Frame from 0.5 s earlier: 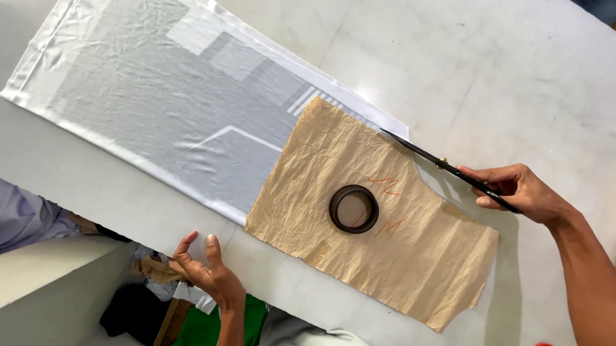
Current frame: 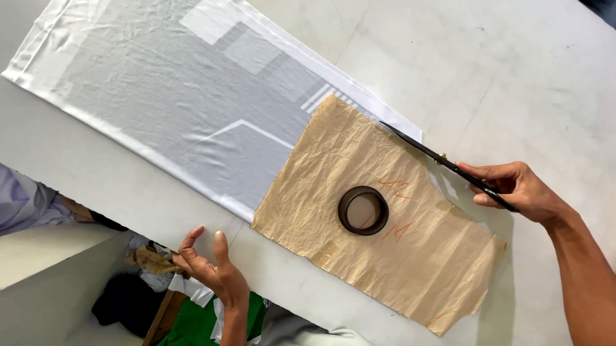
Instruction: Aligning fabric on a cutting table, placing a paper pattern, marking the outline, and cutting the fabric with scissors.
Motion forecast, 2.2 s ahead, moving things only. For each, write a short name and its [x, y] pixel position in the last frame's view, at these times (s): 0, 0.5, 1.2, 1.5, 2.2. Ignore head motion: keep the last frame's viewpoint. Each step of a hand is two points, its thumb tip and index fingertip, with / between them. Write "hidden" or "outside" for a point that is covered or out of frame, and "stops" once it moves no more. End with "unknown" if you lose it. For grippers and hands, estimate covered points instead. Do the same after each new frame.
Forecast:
black tailor's scissors: [449, 165] [433, 152] [405, 134] [402, 130] [423, 138]
right hand: [472, 199]/[455, 168] [457, 187]/[441, 156] [430, 169]/[416, 139] [425, 168]/[413, 136] [453, 177]/[439, 146]

